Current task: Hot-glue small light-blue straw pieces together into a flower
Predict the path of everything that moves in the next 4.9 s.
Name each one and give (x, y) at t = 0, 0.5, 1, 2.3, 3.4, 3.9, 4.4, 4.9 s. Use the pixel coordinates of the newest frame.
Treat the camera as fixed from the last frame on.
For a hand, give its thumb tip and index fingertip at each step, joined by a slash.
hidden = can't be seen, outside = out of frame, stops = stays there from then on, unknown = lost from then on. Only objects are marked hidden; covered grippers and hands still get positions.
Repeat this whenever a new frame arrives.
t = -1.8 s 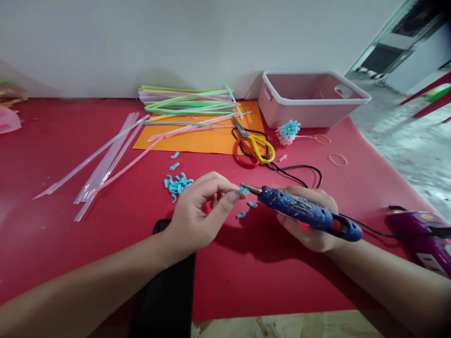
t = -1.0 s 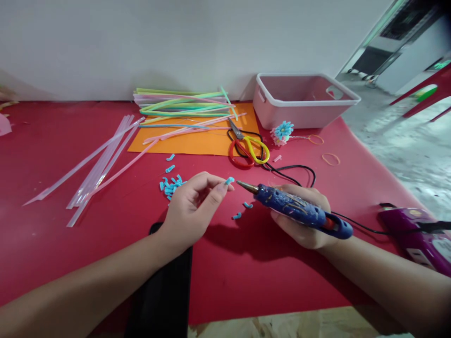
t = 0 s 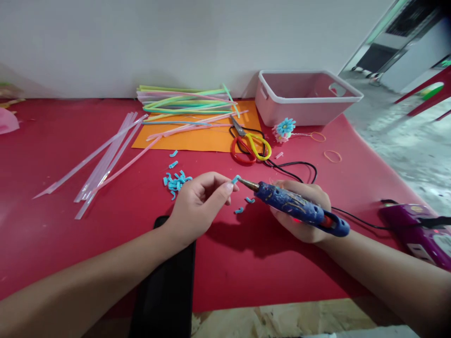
blue hot glue gun: (296, 207) (289, 205) (287, 203) (285, 207) (287, 204) (288, 204) (292, 204) (294, 205)

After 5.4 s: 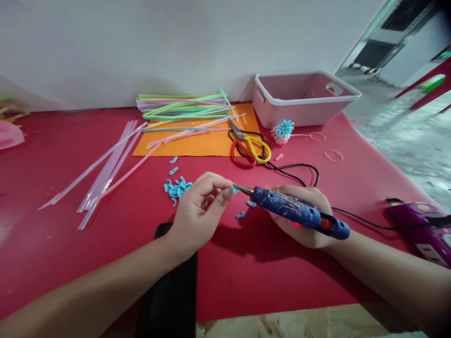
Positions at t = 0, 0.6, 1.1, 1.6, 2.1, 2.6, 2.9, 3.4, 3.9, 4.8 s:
blue hot glue gun: (295, 209) (296, 175) (293, 175) (290, 173) (300, 177) (295, 191) (288, 191) (287, 194) (285, 199) (287, 199)
small light-blue straw piece: (235, 190) (248, 199) (253, 207) (253, 208) (252, 210) (239, 184) (232, 177) stops
left hand: (239, 188)/(234, 195) (241, 203)/(245, 209) (244, 210)/(246, 210) (247, 207)/(245, 217) (254, 210)/(246, 223) (240, 191)/(234, 198) (230, 183)/(229, 191) (231, 182)/(227, 193) (228, 183)/(225, 194) (229, 186)/(227, 196)
right hand: (272, 215)/(272, 214) (264, 198)/(267, 196) (260, 205)/(264, 204) (257, 206)/(262, 203) (258, 206)/(263, 206) (266, 200)/(271, 197) (269, 203)/(274, 198) (270, 204)/(272, 198) (269, 208)/(270, 203) (272, 207)/(272, 203)

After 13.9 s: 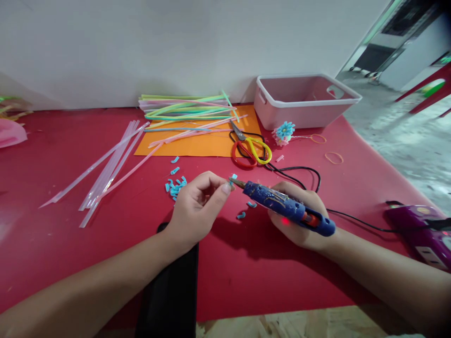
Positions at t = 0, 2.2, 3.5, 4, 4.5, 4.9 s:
blue hot glue gun: (284, 206) (301, 190) (307, 190) (304, 191) (300, 193) (278, 207)
small light-blue straw piece: (233, 178) (253, 203) (252, 205) (251, 207) (235, 180) (223, 169)
left hand: (229, 184)/(227, 196) (255, 204)/(244, 216) (251, 214)/(245, 218) (251, 208)/(245, 217) (235, 185)/(229, 193) (222, 176)/(219, 184)
right hand: (271, 211)/(270, 207) (259, 208)/(262, 197) (259, 205)/(263, 198) unknown

